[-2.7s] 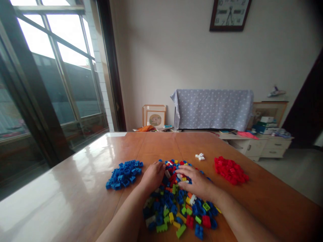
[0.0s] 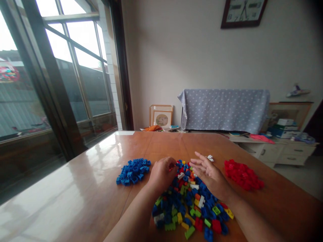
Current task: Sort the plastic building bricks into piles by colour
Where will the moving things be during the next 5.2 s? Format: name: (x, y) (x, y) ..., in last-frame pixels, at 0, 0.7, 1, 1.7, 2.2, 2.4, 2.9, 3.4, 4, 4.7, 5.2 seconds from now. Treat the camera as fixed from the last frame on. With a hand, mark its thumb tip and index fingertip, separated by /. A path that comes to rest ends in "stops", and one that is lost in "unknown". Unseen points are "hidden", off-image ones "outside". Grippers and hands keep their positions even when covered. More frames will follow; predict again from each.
blue brick: hidden hidden hidden hidden hidden hidden (184, 176) (155, 156) hidden hidden hidden
left hand: (176, 168)/(177, 167) (142, 158)/(143, 158) (142, 156)/(144, 154) (164, 159)/(165, 164) (168, 160)/(169, 161) (174, 164)/(176, 166) (189, 181)/(192, 173) (156, 159)/(155, 159) (139, 159)/(138, 157) (151, 151)/(153, 156) (159, 153)/(163, 157)
right hand: (196, 169)/(196, 155) (203, 164)/(202, 155) (204, 163)/(203, 156) (203, 181)/(202, 179) (199, 179)/(198, 175) (199, 176)/(198, 178) (193, 174)/(194, 180) (199, 169)/(197, 172) stops

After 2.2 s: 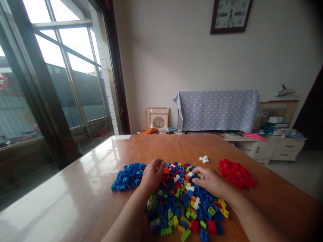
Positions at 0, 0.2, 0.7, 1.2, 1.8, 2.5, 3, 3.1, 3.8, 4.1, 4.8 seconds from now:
blue brick: hidden hidden (179, 179) (151, 160) hidden hidden hidden hidden hidden hidden hidden
left hand: (164, 163)/(164, 164) (169, 167)/(171, 169) (184, 184)/(187, 175) (152, 163)/(150, 163) (135, 164)/(134, 162) (146, 155)/(149, 160) (154, 157)/(158, 160) (151, 155)/(155, 159) (141, 180)/(147, 182) (151, 182)/(155, 186) (164, 167)/(166, 175)
right hand: (195, 180)/(193, 177) (194, 178)/(194, 179) (187, 177)/(189, 183) (194, 171)/(192, 174) (195, 169)/(193, 172) (195, 170)/(194, 173) (194, 170)/(193, 174) (193, 172)/(192, 176) (193, 174)/(191, 177) (192, 175)/(191, 179) (186, 181)/(186, 181)

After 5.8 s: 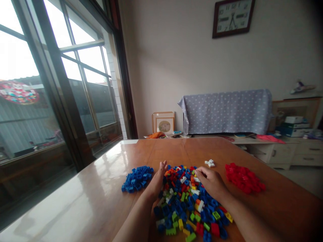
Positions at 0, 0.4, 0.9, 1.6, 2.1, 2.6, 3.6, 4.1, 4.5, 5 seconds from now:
blue brick: hidden hidden hidden hidden (160, 171) (146, 169) hidden hidden hidden hidden
left hand: (161, 165)/(166, 162) (159, 163)/(168, 158) (157, 162)/(166, 160) (161, 183)/(164, 180) (161, 173)/(162, 170) (145, 164)/(145, 161) (162, 174)/(164, 170) (156, 179)/(159, 173) (142, 167)/(141, 161) (158, 164)/(162, 162)

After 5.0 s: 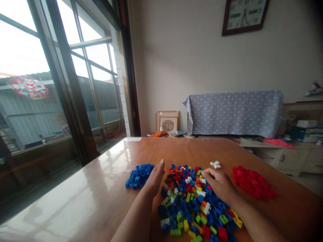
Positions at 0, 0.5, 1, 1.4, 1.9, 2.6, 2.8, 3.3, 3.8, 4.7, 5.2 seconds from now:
pile of mixed-colour bricks: (196, 202) (196, 202) (196, 202) (196, 202) (197, 196) (198, 193) (198, 193) (201, 195) (196, 203) stops
left hand: (163, 162)/(166, 160) (159, 161)/(162, 161) (157, 160)/(160, 160) (168, 163)/(172, 165) (167, 162)/(175, 165) (164, 162)/(175, 166) (166, 162)/(176, 166) (173, 163)/(178, 168) (173, 163)/(180, 169) (179, 167)/(185, 172) (181, 169)/(187, 174)
right hand: (204, 173)/(204, 179) (204, 174)/(204, 180) (204, 174)/(204, 179) (204, 173)/(202, 176) (174, 235)/(165, 210) (160, 225)/(159, 208) (162, 220)/(162, 211) (172, 206)/(172, 204) (185, 180)/(185, 181) (197, 166)/(194, 169) (199, 167)/(196, 168)

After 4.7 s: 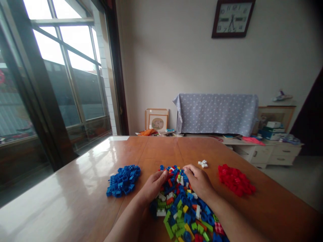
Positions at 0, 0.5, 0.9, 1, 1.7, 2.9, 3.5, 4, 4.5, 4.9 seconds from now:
blue brick: hidden hidden hidden hidden hidden hidden (175, 176) (137, 162) hidden hidden
small white brick: hidden hidden hidden hidden hidden hidden hidden (180, 183) (192, 170) (199, 163)
left hand: (168, 172)/(175, 175) (171, 174)/(176, 178) (167, 170)/(174, 171) (165, 169)/(171, 168) (155, 165)/(159, 166) (170, 174)/(171, 173) (176, 180)/(176, 179) (136, 163)/(139, 164) (137, 165)/(142, 163) (148, 164)/(155, 166)
right hand: (187, 168)/(183, 172) (188, 169)/(185, 170) (188, 170)/(185, 172) (188, 170)/(185, 172) (188, 170)/(186, 174) (187, 177)/(188, 178) (178, 183)/(175, 176) (182, 176)/(179, 173) (185, 172)/(182, 169) (200, 161)/(198, 158)

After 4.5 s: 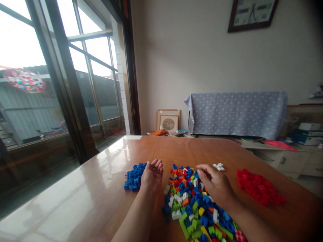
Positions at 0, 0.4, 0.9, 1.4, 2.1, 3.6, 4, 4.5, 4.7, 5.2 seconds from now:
small white brick: (208, 171) (216, 165) hidden hidden hidden hidden hidden hidden hidden hidden
small white brick: hidden hidden hidden hidden (193, 183) (219, 171) (220, 169) (219, 166) stops
left hand: (151, 162)/(156, 160) (162, 162)/(168, 165) (178, 167)/(184, 174) (189, 176)/(194, 176) (191, 184)/(190, 183) (186, 177)/(187, 177) (186, 178)/(187, 177) (186, 177)/(187, 176) stops
right hand: (201, 172)/(198, 170) (216, 162)/(214, 159) (200, 174)/(198, 170) (198, 172)/(191, 169) (196, 187)/(194, 183) (227, 168)/(228, 164) (221, 171)/(222, 167) (233, 163)/(235, 159) (230, 167)/(230, 164) (218, 170)/(218, 167)

